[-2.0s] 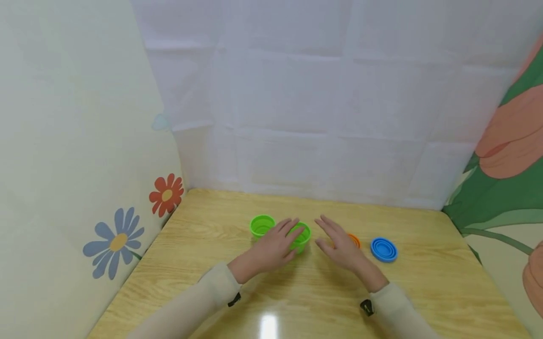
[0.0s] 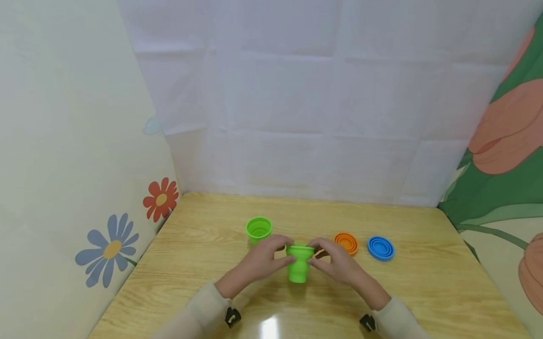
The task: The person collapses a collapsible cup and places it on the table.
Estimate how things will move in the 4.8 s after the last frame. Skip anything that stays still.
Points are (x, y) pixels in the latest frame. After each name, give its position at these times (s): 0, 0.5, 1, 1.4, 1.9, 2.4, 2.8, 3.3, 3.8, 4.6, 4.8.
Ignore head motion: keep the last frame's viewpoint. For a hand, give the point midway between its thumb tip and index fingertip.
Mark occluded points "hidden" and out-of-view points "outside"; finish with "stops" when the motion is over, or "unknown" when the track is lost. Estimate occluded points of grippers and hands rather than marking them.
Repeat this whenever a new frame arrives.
green collapsible cup: (299, 263) (300, 272) (303, 273) (304, 270) (307, 266) (304, 262) (307, 264) (306, 267) stops

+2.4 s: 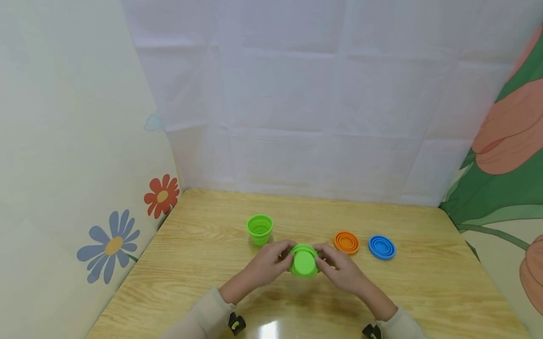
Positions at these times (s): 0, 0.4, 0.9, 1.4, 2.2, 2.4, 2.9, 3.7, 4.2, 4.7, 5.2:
right hand: (293, 253) (294, 251) (293, 250) (294, 252) (297, 249) (297, 248) (299, 247) (301, 244) (302, 244) (299, 247) (298, 250)

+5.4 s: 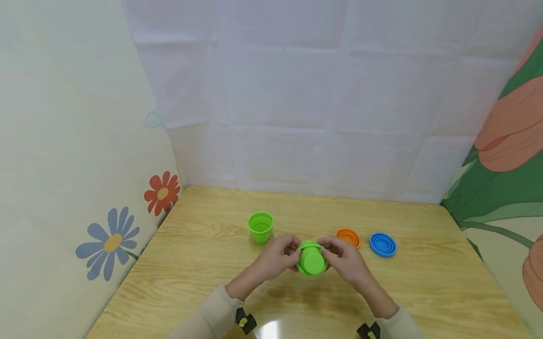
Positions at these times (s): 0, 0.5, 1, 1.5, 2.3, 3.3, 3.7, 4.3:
green collapsible cup: (311, 259) (313, 257) (312, 264) (310, 267) (309, 272) (310, 268) (313, 265) (311, 262)
left hand: (285, 250) (287, 247) (288, 253) (288, 258) (286, 264) (288, 259) (290, 253) (290, 254)
right hand: (299, 245) (302, 242) (300, 247) (297, 252) (292, 261) (296, 256) (299, 253) (298, 249)

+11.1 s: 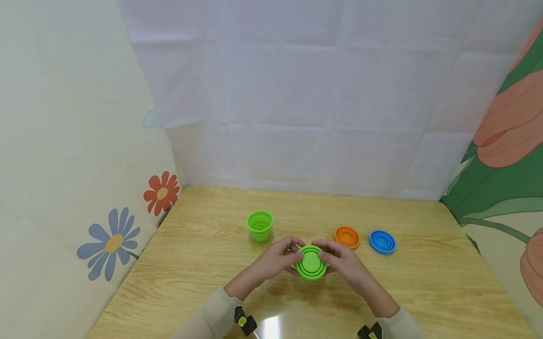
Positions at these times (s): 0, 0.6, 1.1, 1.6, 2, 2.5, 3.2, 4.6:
green collapsible cup: (311, 263) (310, 262) (310, 258) (307, 248) (310, 245) (317, 250) (317, 255) (311, 232)
left hand: (287, 249) (287, 250) (287, 247) (285, 240) (289, 242) (292, 252) (294, 264) (284, 225)
right hand: (297, 247) (297, 246) (298, 243) (303, 238) (302, 238) (301, 239) (301, 242) (302, 224)

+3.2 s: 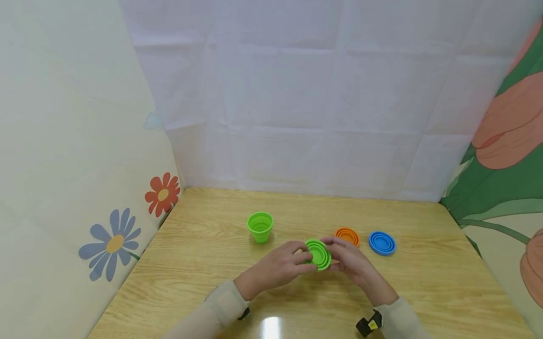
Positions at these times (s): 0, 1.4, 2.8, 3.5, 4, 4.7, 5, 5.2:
green collapsible cup: (316, 255) (311, 232) (307, 235) stops
left hand: (294, 264) (284, 226) (280, 229) (279, 232) (278, 234) (248, 225) (243, 224) (241, 225)
right hand: (301, 243) (302, 225) (297, 224) (299, 224) (291, 218) (269, 218) (261, 219) (256, 222)

